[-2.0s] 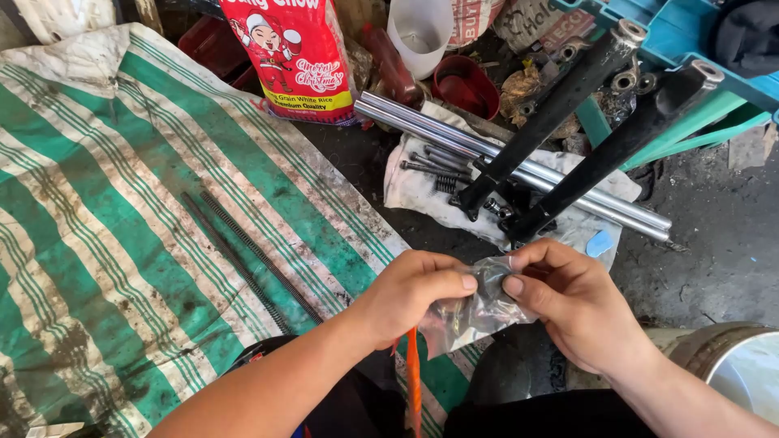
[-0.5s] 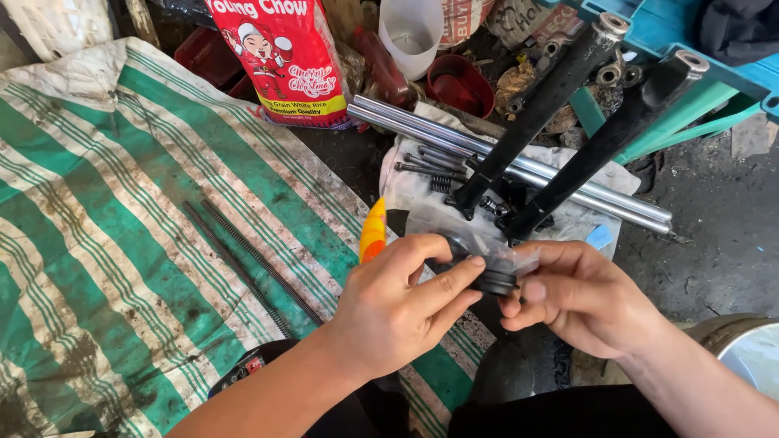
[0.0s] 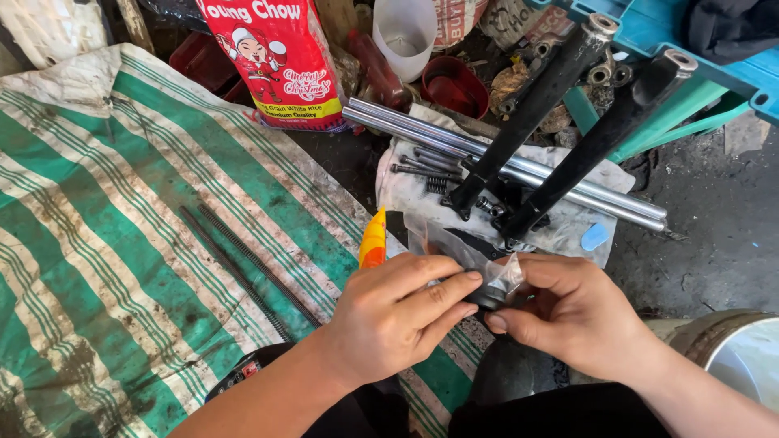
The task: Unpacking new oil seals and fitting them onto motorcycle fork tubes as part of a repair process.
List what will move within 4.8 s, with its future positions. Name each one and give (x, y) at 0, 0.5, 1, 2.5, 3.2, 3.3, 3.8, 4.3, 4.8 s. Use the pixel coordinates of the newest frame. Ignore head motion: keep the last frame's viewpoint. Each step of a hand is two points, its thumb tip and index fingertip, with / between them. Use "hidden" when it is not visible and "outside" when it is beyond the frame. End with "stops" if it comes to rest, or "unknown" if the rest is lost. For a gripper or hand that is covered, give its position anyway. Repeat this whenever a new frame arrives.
clear plastic bag of oil seals: (463, 258) (461, 262) (465, 263) (474, 273) (471, 306) (471, 307) (471, 295) (482, 327) (507, 323)
orange oil seal packet: (372, 241) (373, 240) (378, 242) (412, 334) (417, 373) (416, 374) (407, 356) (402, 384) (396, 374)
black rubber oil seal: (487, 296) (480, 299) (471, 302) (452, 279) (454, 280) (456, 281) (456, 281) (461, 297) (495, 274)
left hand: (476, 304)/(476, 279) (470, 303)/(470, 277) (460, 298)/(464, 277) (443, 269)/(457, 256) (465, 272)/(473, 267) (467, 271)/(473, 270) (456, 269)/(462, 260) (472, 298)/(474, 297) (467, 288)/(475, 253)
right hand: (487, 319)/(472, 290) (479, 318)/(471, 284) (476, 330)/(464, 296) (477, 309)/(465, 283) (475, 300)/(496, 285) (480, 301)/(484, 261) (484, 305)/(477, 261) (482, 303)/(465, 234) (513, 280)/(486, 254)

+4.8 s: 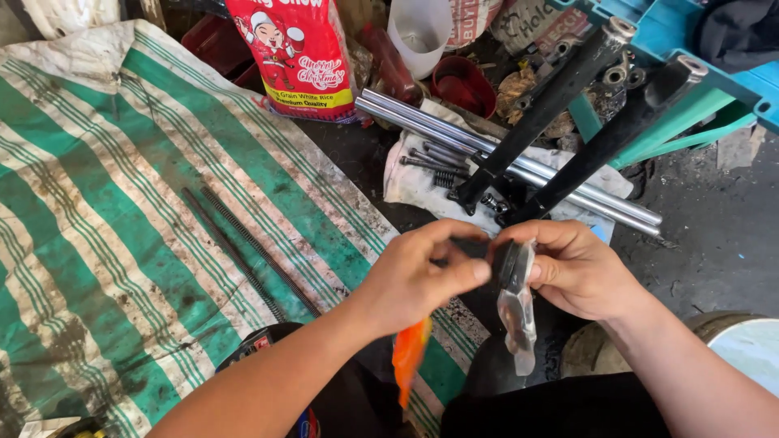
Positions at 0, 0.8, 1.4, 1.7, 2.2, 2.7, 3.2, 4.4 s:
clear plastic bag of oil seals: (517, 310) (498, 313) (487, 300) (489, 296) (481, 286) (491, 295) (453, 239) (484, 277)
orange oil seal packet: (410, 353) (402, 325) (420, 339) (412, 335) (411, 337) (415, 335) (414, 299) (427, 334)
black rubber oil seal: (508, 263) (505, 283) (503, 265) (500, 260) (493, 249) (503, 251) (530, 239) (542, 282)
left hand: (486, 271)/(489, 241) (479, 305)/(497, 275) (485, 288)/(497, 262) (488, 280)/(490, 258) (486, 286)/(485, 237) (486, 283)/(489, 232) (430, 215)/(435, 200) (468, 258)/(471, 234)
right hand: (525, 269)/(498, 244) (504, 314)/(518, 277) (524, 281)/(498, 250) (507, 268)/(492, 245) (511, 255)/(490, 229) (526, 303)/(500, 240) (559, 249)/(528, 215) (499, 281)/(491, 278)

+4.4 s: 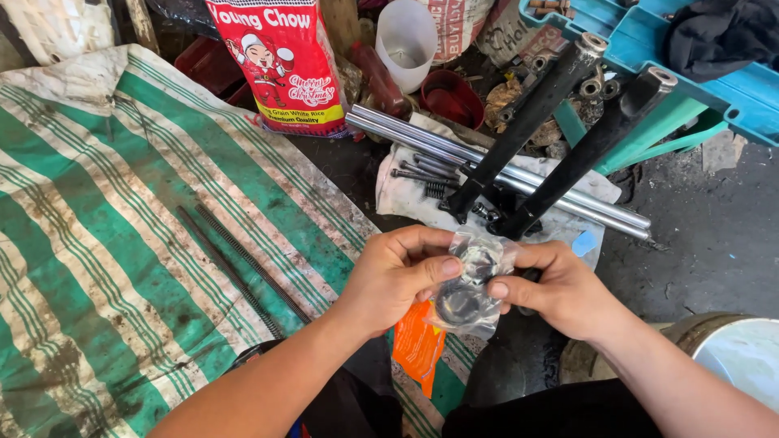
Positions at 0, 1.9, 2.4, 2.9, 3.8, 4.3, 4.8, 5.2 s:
clear plastic bag of oil seals: (472, 286) (450, 245) (418, 203) (412, 162) (475, 215) (465, 227) (461, 233) (451, 264)
orange oil seal packet: (419, 344) (367, 230) (385, 198) (393, 263) (424, 315) (421, 332) (416, 231) (424, 311)
black rubber oil seal: (528, 290) hidden hidden hidden (534, 261) hidden hidden hidden
black rubber oil seal: hidden hidden hidden hidden (512, 242) (490, 254) (488, 265) (467, 249)
left hand: (456, 268)/(459, 244) (417, 261)/(444, 250) (396, 232)/(416, 214) (412, 209)/(404, 176) (473, 264)/(452, 233) (484, 282)/(462, 245) (492, 293)/(487, 235) (461, 276)/(465, 225)
right hand: (486, 289)/(479, 287) outside unknown

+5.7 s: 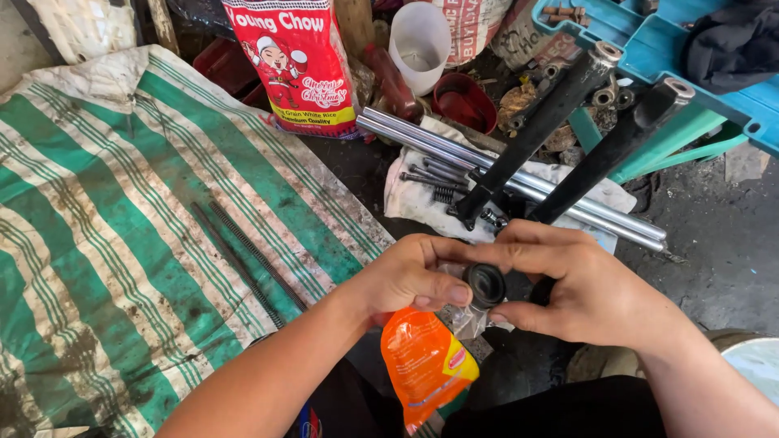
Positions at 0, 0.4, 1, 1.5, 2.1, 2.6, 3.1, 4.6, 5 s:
clear plastic bag of oil seals: (467, 310) (471, 301) (480, 307) (475, 310) (458, 312) (459, 310) (458, 285) (469, 267) (456, 279)
orange oil seal packet: (425, 363) (418, 366) (398, 366) (400, 356) (382, 367) (383, 291) (385, 227) (384, 225) (405, 372)
black rubber oil seal: (483, 285) (493, 288) (507, 308) (498, 306) (478, 304) (485, 322) (489, 311) (495, 306) (486, 317)
left hand: (463, 298)/(493, 261) (468, 301)/(487, 251) (487, 330)/(482, 246) (476, 329)/(488, 287) (480, 333)/(449, 323) (489, 353)/(488, 298) (470, 318)/(485, 280) (466, 316)/(453, 296) (472, 334)/(457, 322)
right hand: (488, 317)/(461, 251) (493, 304)/(480, 264) (500, 336)/(504, 278) (489, 341)/(489, 273) (470, 327)/(475, 281) (479, 339)/(475, 285) (484, 342)/(472, 293) (473, 334)/(486, 280) (475, 338)/(483, 283)

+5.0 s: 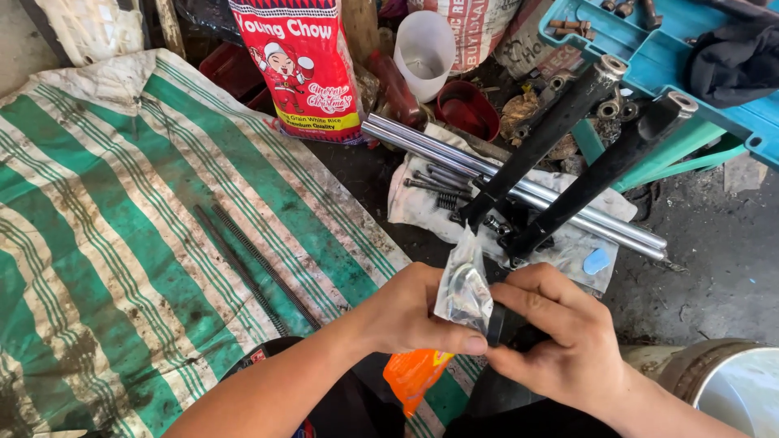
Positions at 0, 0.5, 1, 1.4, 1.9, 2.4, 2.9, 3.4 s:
clear plastic bag of oil seals: (464, 286) (455, 283) (455, 271) (458, 265) (450, 275) (448, 285) (451, 273) (424, 228)
orange oil seal packet: (414, 377) (424, 383) (420, 374) (427, 378) (424, 374) (422, 373) (411, 361) (407, 351)
black rubber oil seal: (494, 324) (490, 332) (491, 315) (490, 306) (490, 318) (487, 329) (477, 323) (463, 277)
left hand: (480, 340)/(465, 328) (479, 336)/(486, 318) (478, 326)/(449, 318) (480, 315)/(445, 319) (479, 329)/(451, 318) (476, 339)/(457, 321) (464, 331)/(473, 304) (443, 281)/(401, 280)
right hand: (483, 344)/(490, 289) (477, 349)/(483, 299) (479, 335)/(485, 284) (478, 332)/(490, 275) (479, 338)/(488, 287) (477, 347)/(485, 295) (522, 298)/(514, 274) (528, 281)/(505, 256)

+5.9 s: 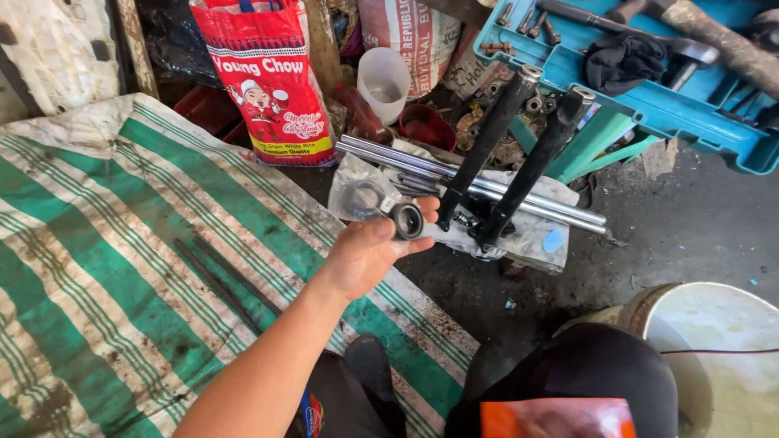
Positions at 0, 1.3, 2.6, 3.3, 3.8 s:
clear plastic bag of oil seals: (363, 195) (386, 199) (347, 196) (357, 202) (360, 202)
orange oil seal packet: (557, 419) (469, 176) (468, 195) (457, 207) (454, 206)
black rubber oil seal: hidden (519, 248) hidden (517, 266) (512, 264)
black rubber oil seal: (407, 220) (429, 220) (387, 233) (401, 226) (401, 219)
left hand: (389, 225)/(424, 206) (417, 223)/(443, 221) (367, 244)/(417, 235) (381, 230)/(423, 215) (384, 223)/(421, 210)
right hand: (523, 428)/(522, 397) (490, 226)/(480, 217) (486, 229)/(488, 226) (490, 241)/(475, 233) (487, 237)/(473, 236)

